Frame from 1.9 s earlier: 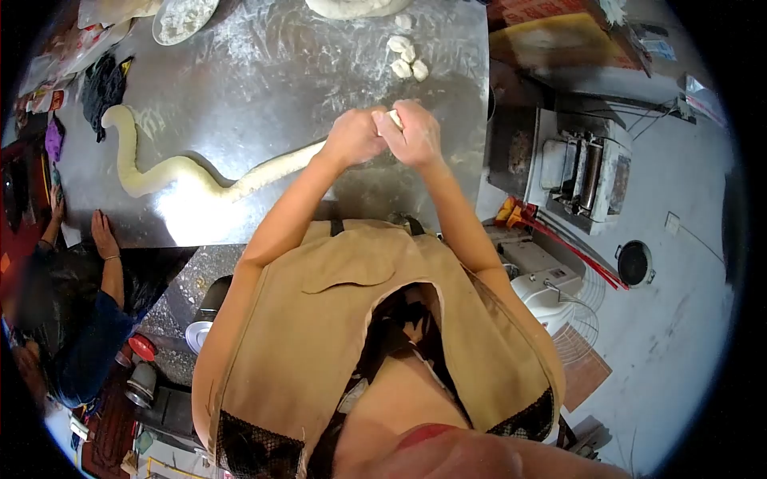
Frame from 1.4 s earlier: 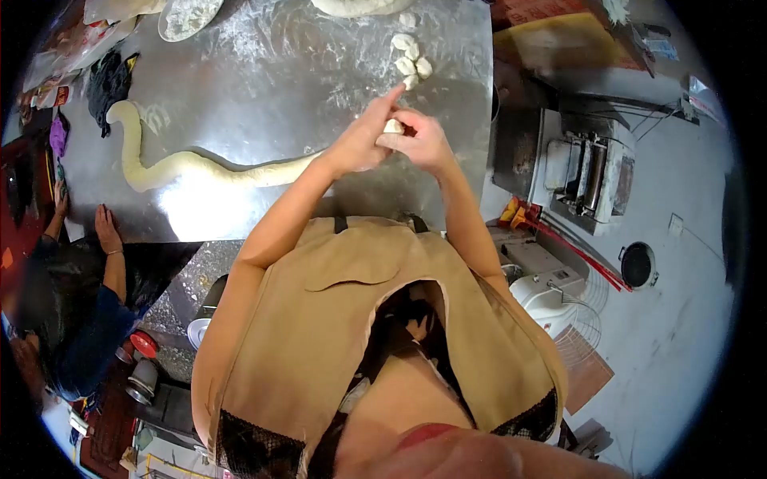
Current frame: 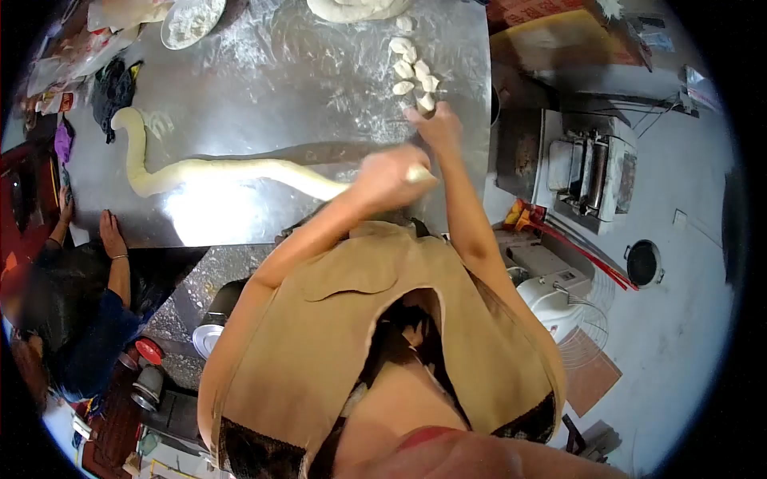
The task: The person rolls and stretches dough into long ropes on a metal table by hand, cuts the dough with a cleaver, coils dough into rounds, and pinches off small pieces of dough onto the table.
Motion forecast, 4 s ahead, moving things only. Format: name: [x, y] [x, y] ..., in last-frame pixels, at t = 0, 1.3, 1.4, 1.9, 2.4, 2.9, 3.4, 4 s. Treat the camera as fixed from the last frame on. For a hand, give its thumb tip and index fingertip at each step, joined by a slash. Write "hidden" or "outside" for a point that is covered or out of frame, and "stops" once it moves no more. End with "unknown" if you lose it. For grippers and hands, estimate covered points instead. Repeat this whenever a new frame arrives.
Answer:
long dough rope: [234, 170] [220, 171] [218, 168] [208, 159] [189, 170] [177, 180] [183, 174] [196, 172]
small dough piece: hidden hidden hidden hidden hidden hidden [347, 101] [337, 83]
left hand: [424, 179]/[424, 166] [380, 147]/[381, 136] [375, 140]/[376, 132] [354, 139]/[344, 81] [361, 132]/[357, 127] [353, 156]/[355, 98] [360, 152]/[350, 148] [350, 147]/[345, 136]
right hand: [414, 105]/[431, 109] [372, 139]/[380, 129] [365, 131]/[380, 121] [344, 134]/[348, 113] [351, 113]/[363, 118] [348, 154]/[349, 138] [336, 102]/[350, 111] [332, 140]/[347, 128]

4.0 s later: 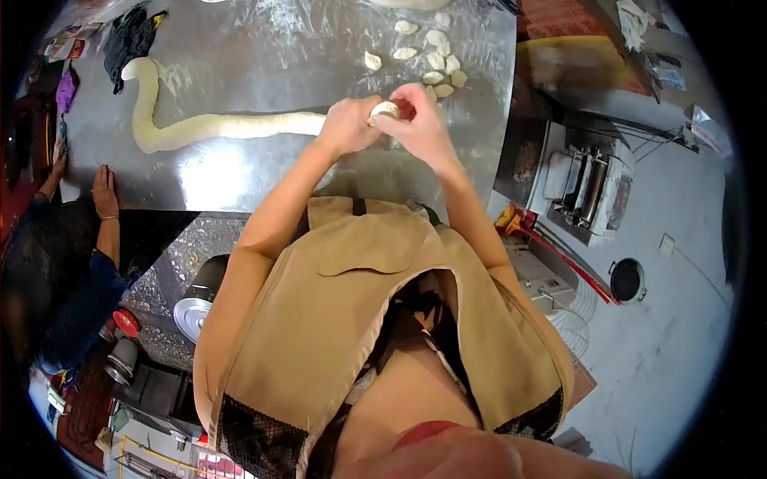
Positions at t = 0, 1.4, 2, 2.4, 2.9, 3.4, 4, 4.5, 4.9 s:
long dough rope: [222, 126] [203, 114] [236, 134] [225, 156] [257, 152] [259, 157] [250, 153] [250, 140] [300, 157]
small dough piece: hidden hidden hidden hidden [432, 156] [464, 104] stops
left hand: [385, 124]/[381, 113] [364, 111]/[345, 57] [398, 150]/[393, 142] [384, 173]/[387, 122] [417, 176]/[412, 168] [402, 182]/[415, 147] [408, 188]/[400, 179] [413, 210]/[411, 167] [281, 146]/[286, 131]
right hand: [376, 113]/[390, 105] [370, 64]/[391, 51] [388, 121]/[405, 122] [366, 175]/[370, 155] [417, 151]/[429, 164] [403, 180]/[406, 167] [403, 153]/[412, 164] [389, 164]/[386, 145] [576, 255]/[554, 256]

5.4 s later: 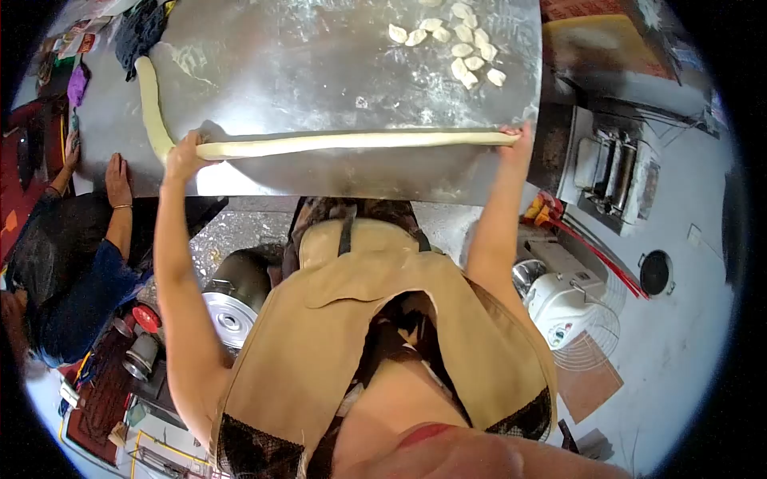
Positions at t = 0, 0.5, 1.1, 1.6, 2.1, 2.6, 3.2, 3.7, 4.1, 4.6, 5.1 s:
long dough rope: [294, 145] [254, 122] [248, 94] [286, 126] [333, 142] [366, 113] [278, 108] [264, 113] [291, 106] [325, 137] [328, 145]
left hand: [214, 162]/[197, 140] [246, 115]/[241, 91] [197, 101]/[191, 82] [180, 119]/[179, 99] [264, 127]/[251, 101] [238, 91]/[233, 74] [232, 143]/[220, 125] [174, 139]/[163, 127] [187, 147]/[183, 115] [416, 159]/[418, 128] [372, 166]/[365, 135]
right hand: [526, 121]/[519, 129] [237, 128]/[259, 94] [299, 66]/[322, 40] [377, 153]/[402, 129] [429, 163]/[454, 139] [478, 139]/[491, 131] [306, 85]/[323, 59] [393, 129]/[414, 106] [418, 148]/[442, 130] [452, 175]/[472, 156] [470, 167]/[489, 152]

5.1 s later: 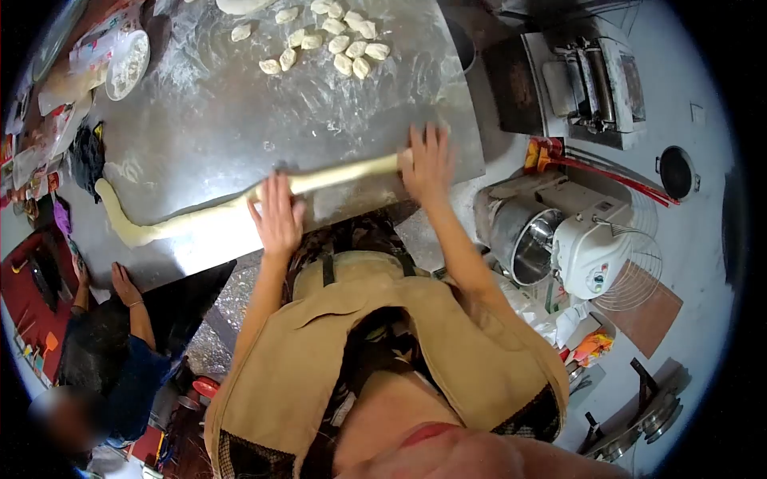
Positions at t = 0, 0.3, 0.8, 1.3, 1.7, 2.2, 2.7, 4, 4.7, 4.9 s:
long dough rope: [249, 201] [222, 173] [184, 208] [180, 231] [180, 222] [179, 231] [181, 229] [184, 214] [173, 218] [173, 218]
left hand: [301, 200]/[282, 175] [261, 150]/[244, 127] [220, 203]/[202, 177] [315, 133]/[302, 113] [316, 132]/[308, 117] [297, 158]/[285, 100] [319, 184]/[318, 175] [333, 152]/[325, 142] [313, 165]/[305, 121] [316, 156]/[311, 142]
right hand: [402, 156]/[417, 130] [386, 113]/[397, 90] [296, 161]/[296, 142] [291, 137]/[297, 115] [290, 115]/[317, 114] [285, 153]/[288, 133] [306, 87]/[327, 84] [305, 148]/[323, 133] [299, 166]/[301, 141] [294, 146]/[314, 133]

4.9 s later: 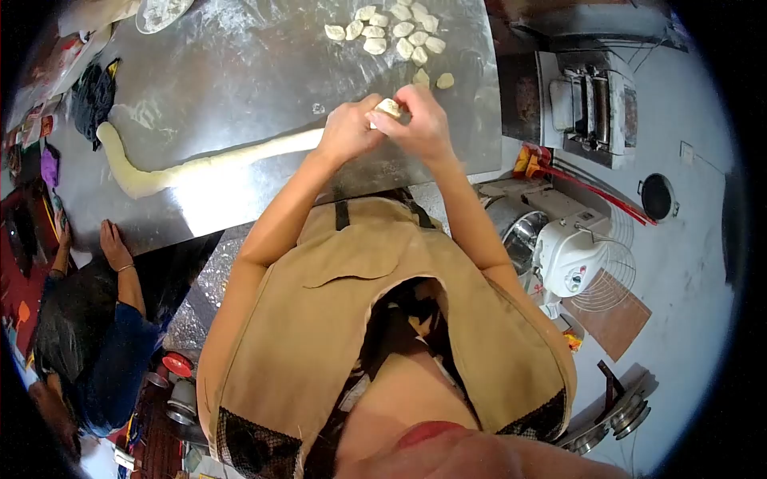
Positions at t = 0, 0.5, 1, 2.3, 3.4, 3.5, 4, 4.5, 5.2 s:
long dough rope: [216, 163] [209, 170] [201, 168] [186, 173] [176, 160] [177, 157] [169, 134] [174, 142] [168, 148]
left hand: [384, 125]/[381, 111] [364, 133]/[352, 78] [359, 122]/[354, 112] [336, 129]/[315, 74] [314, 94]/[307, 71] [315, 88]/[311, 74] [308, 65]/[271, 20] [311, 79]/[300, 74] [298, 96]/[290, 87]
right hand: [379, 111]/[397, 103] [380, 108]/[398, 98] [342, 106]/[362, 101] [322, 123]/[324, 107] [294, 87]/[303, 75] [290, 77]/[312, 65] [303, 43]/[318, 31] [286, 57]/[309, 48] [267, 82]/[286, 70]

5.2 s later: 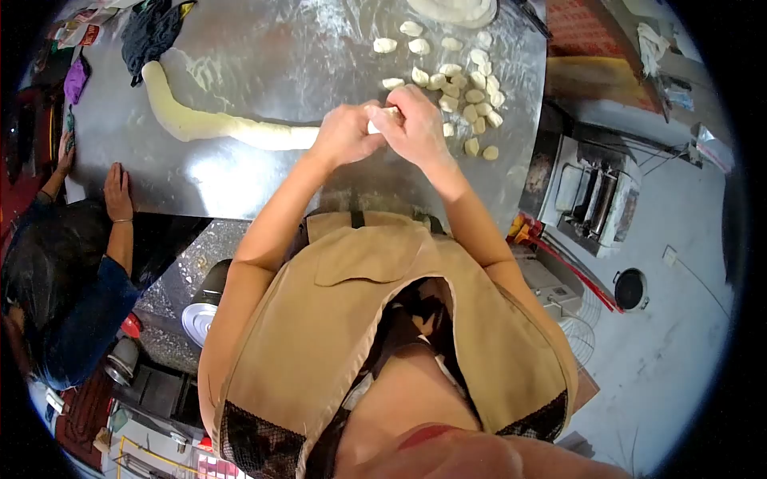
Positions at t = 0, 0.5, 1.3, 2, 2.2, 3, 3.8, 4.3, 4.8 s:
long dough rope: [240, 128] [239, 120] [264, 102] [320, 139] [340, 176] [360, 188] [329, 158] [338, 149] [412, 183]
left hand: [384, 132]/[378, 120] [377, 128]/[370, 74] [408, 130]/[398, 65] [440, 198]/[440, 188] [463, 240]/[476, 219] [454, 269]/[458, 257] [442, 208]/[436, 199] [446, 234]/[465, 194] [314, 173]/[320, 151]
right hand: [371, 112]/[390, 107] [367, 123]/[373, 106] [424, 81]/[449, 85] [444, 172]/[453, 182] [475, 166]/[483, 174] [455, 173]/[470, 177] [437, 186]/[444, 192] [436, 193]/[436, 182] [553, 235]/[545, 242]

